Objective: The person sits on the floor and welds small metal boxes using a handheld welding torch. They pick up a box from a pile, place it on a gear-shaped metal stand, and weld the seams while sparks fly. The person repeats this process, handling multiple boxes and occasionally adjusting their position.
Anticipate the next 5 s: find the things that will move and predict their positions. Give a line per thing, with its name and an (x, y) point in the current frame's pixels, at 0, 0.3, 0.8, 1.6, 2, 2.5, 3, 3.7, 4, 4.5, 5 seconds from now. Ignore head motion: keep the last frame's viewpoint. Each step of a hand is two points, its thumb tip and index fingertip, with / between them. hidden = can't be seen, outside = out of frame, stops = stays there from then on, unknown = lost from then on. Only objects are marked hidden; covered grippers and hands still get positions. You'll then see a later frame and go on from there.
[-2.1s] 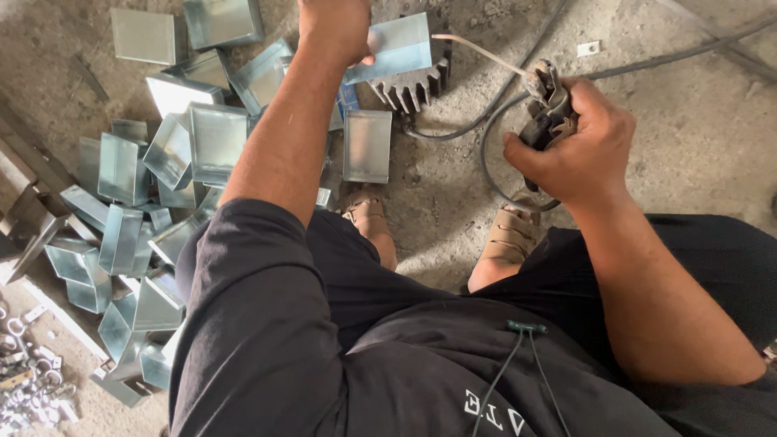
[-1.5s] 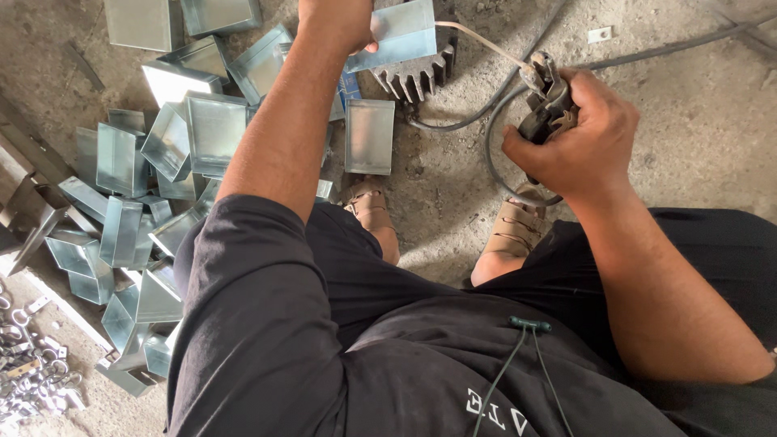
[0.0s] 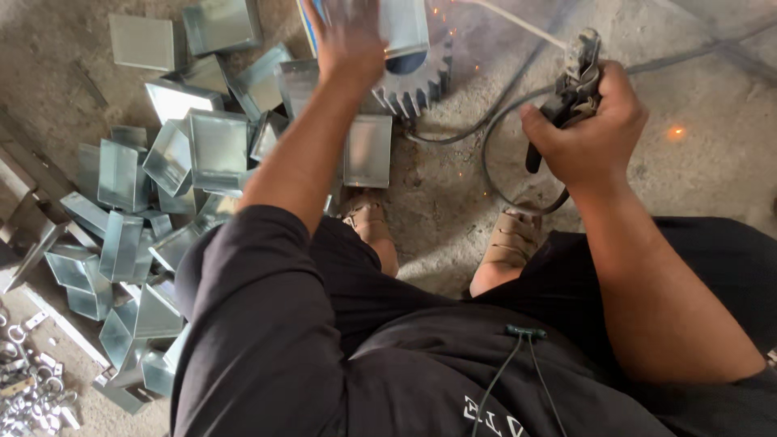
welding electrode holder with rod: (571, 92) (576, 91) (569, 85) (535, 108) (532, 108) (533, 105) (563, 88) (569, 85) (575, 86) (556, 95) (547, 100)
galvanized metal box: (391, 24) (372, 63) (389, 52) (398, 58) (400, 58) (401, 59) (399, 60) (393, 45) (398, 38) (403, 37) (405, 36)
left hand: (398, 59)/(377, 4) (356, 76)/(362, 67) (369, 37)/(383, 26) (382, 68)/(380, 38) (384, 67)/(382, 37) (382, 63)/(377, 38) (381, 67)/(383, 38) (364, 82)/(357, 84) (375, 25)/outside (381, 49)/(382, 25) (382, 43)/(388, 20)
right hand: (530, 105)/(573, 103) (538, 107)/(576, 99) (531, 101)/(570, 91) (504, 122)/(537, 102) (504, 119)/(531, 102) (507, 127)/(535, 108) (527, 101)/(565, 93) (532, 105)/(569, 88) (535, 107)/(573, 91) (522, 113)/(556, 97) (514, 110)/(544, 92)

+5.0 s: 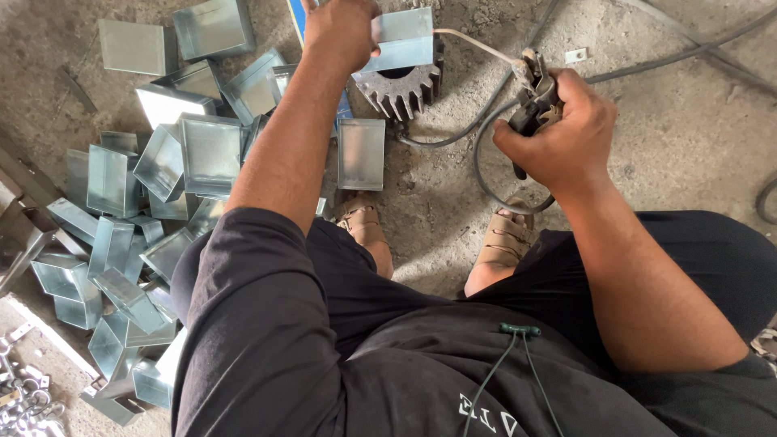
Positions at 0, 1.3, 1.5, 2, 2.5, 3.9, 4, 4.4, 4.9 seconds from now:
welding electrode holder with rod: (534, 102) (543, 97) (545, 95) (540, 97) (531, 103) (538, 95) (559, 98) (505, 123) (544, 88)
galvanized metal box: (393, 41) (385, 68) (384, 71) (396, 66) (396, 64) stops
right hand: (502, 112)/(531, 94) (509, 117)/(545, 98) (510, 114)/(546, 96) (508, 115)/(542, 101) (503, 117)/(534, 101) (512, 112)/(535, 98) (534, 94)/(552, 90) (496, 118)/(520, 106) (516, 96)/(541, 93)

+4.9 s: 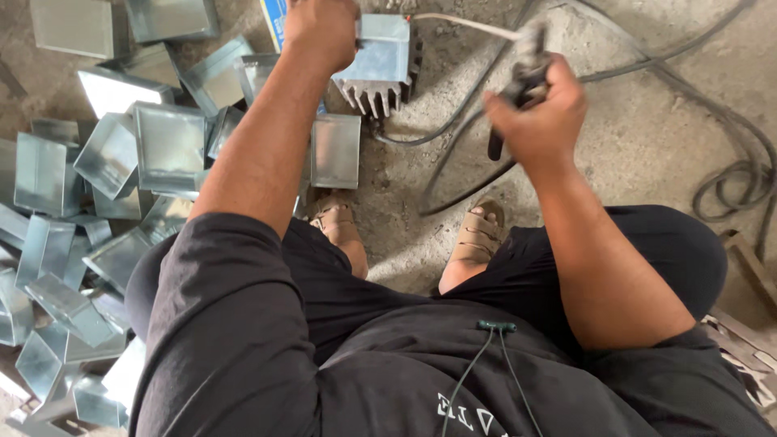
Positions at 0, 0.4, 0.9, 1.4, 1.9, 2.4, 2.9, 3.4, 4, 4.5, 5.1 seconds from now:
welding electrode holder with rod: (522, 83) (548, 90) (545, 68) (483, 119) (515, 94) (493, 102) (498, 98) (551, 68) (578, 66) (578, 59) (580, 71)
galvanized metal box: (373, 49) (374, 43) (373, 42) (371, 58) (371, 54) (373, 53) (374, 55) (374, 50) (384, 36) (399, 55) hidden
left hand: (346, 46)/(350, 27) (352, 45)/(350, 22) (353, 51)/(352, 22) (349, 62)/(345, 34) (342, 55)/(346, 34) (348, 58)/(347, 33) (344, 50)/(341, 22) (355, 59)/(349, 27) (352, 48)/(363, 7) (362, 66)/(383, 33) outside
right hand: (496, 89)/(519, 87) (548, 56)/(541, 67) (514, 79)/(529, 74) (471, 118)/(492, 89) (488, 102)/(512, 89) (472, 120)/(497, 92) (472, 119)/(497, 92) (527, 63)/(548, 58) (610, 18)/(589, 35) (586, 35)/(591, 34) (578, 45)/(599, 38)

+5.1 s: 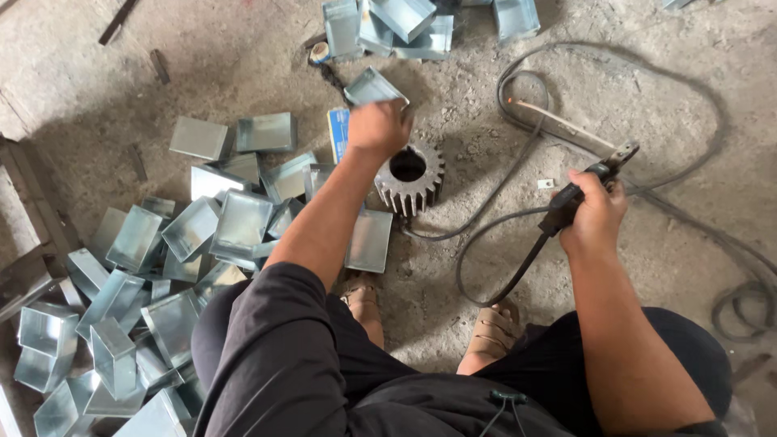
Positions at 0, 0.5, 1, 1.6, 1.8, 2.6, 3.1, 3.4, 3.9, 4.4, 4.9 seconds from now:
welding electrode holder with rod: (580, 192) (572, 181) (554, 184) (521, 184) (512, 189) (508, 184) (505, 179) (503, 182) (505, 181) (516, 179) (531, 173)
galvanized metal box: (368, 240) (373, 225) (371, 223) (379, 176) (392, 157) (409, 138) (409, 137) (410, 140) (413, 139) (413, 140) (395, 151)
left hand: (406, 123)/(397, 110) (414, 252)/(394, 256) (380, 210)/(375, 222) (355, 174)/(365, 148) (390, 148)/(401, 132) (396, 124)/(406, 114) (387, 131)/(406, 121) (389, 134)/(406, 126) (393, 133)/(402, 120) (395, 138)/(400, 128) (408, 176)/(407, 162)
right hand: (578, 174)/(595, 170) (566, 166)/(578, 163) (542, 171)/(560, 167) (493, 188)/(522, 178) (482, 201)/(513, 181) (485, 197)/(515, 164) (485, 195)/(511, 162) (482, 197)/(511, 162) (487, 197)/(512, 162) (493, 190)/(521, 162) (500, 183)/(536, 159)

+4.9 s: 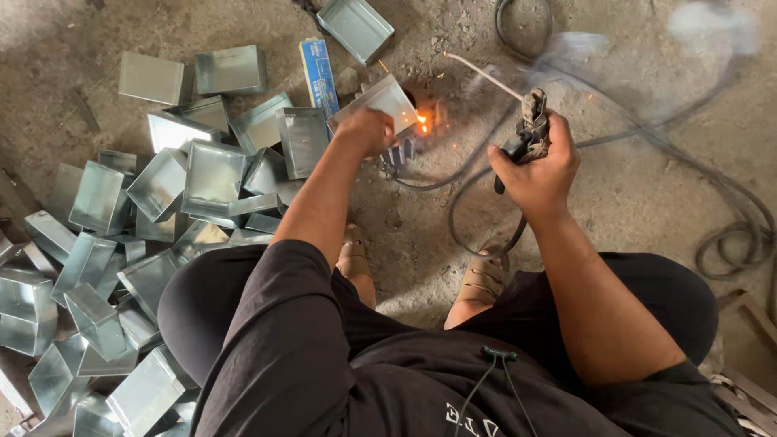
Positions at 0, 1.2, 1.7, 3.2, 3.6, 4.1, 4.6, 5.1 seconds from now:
welding electrode holder with rod: (526, 136) (513, 149) (509, 149) (516, 144) (525, 142) (530, 142) (526, 147) (518, 144)
galvanized metal box: (376, 114) (391, 102) (394, 98) (396, 100) (388, 141) (372, 112) (396, 107) (394, 102)
left hand: (391, 140)/(389, 125) (371, 106)/(379, 80) (372, 103)/(379, 76) (371, 102)/(381, 79) (378, 99)/(383, 100) (349, 98)/(349, 95) (385, 112)/(391, 87) (374, 105)/(380, 89)
right hand: (493, 148)/(531, 121) (489, 160)/(513, 135) (486, 161)/(509, 132) (488, 157)/(510, 136) (495, 153)/(524, 131) (499, 151)/(529, 135) (498, 153)/(529, 129) (492, 154)/(515, 137)

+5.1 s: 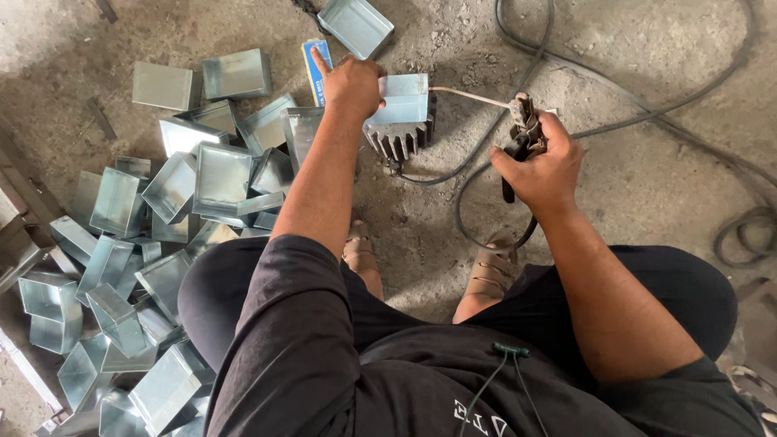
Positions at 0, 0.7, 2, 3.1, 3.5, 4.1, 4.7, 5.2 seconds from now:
welding electrode holder with rod: (522, 136) (519, 137) (518, 136) (536, 134) (543, 131) (522, 134) (509, 139) (510, 137)
galvanized metal box: (397, 100) (398, 100) (395, 100) (386, 76) (392, 100) (401, 109) stops
left hand: (377, 104)/(383, 88) (379, 104)/(378, 86) (377, 106)/(377, 83) (392, 99)/(384, 72) (371, 99)/(373, 91) (376, 98)/(389, 97) (378, 92)/(392, 87) (376, 85)/(379, 73)
right hand: (496, 147)/(519, 129) (494, 149)/(516, 122) (493, 149)/(512, 121) (507, 142)/(537, 123) (513, 139)/(543, 122) (493, 145)/(515, 124) (486, 152)/(510, 119) (491, 155)/(514, 119)

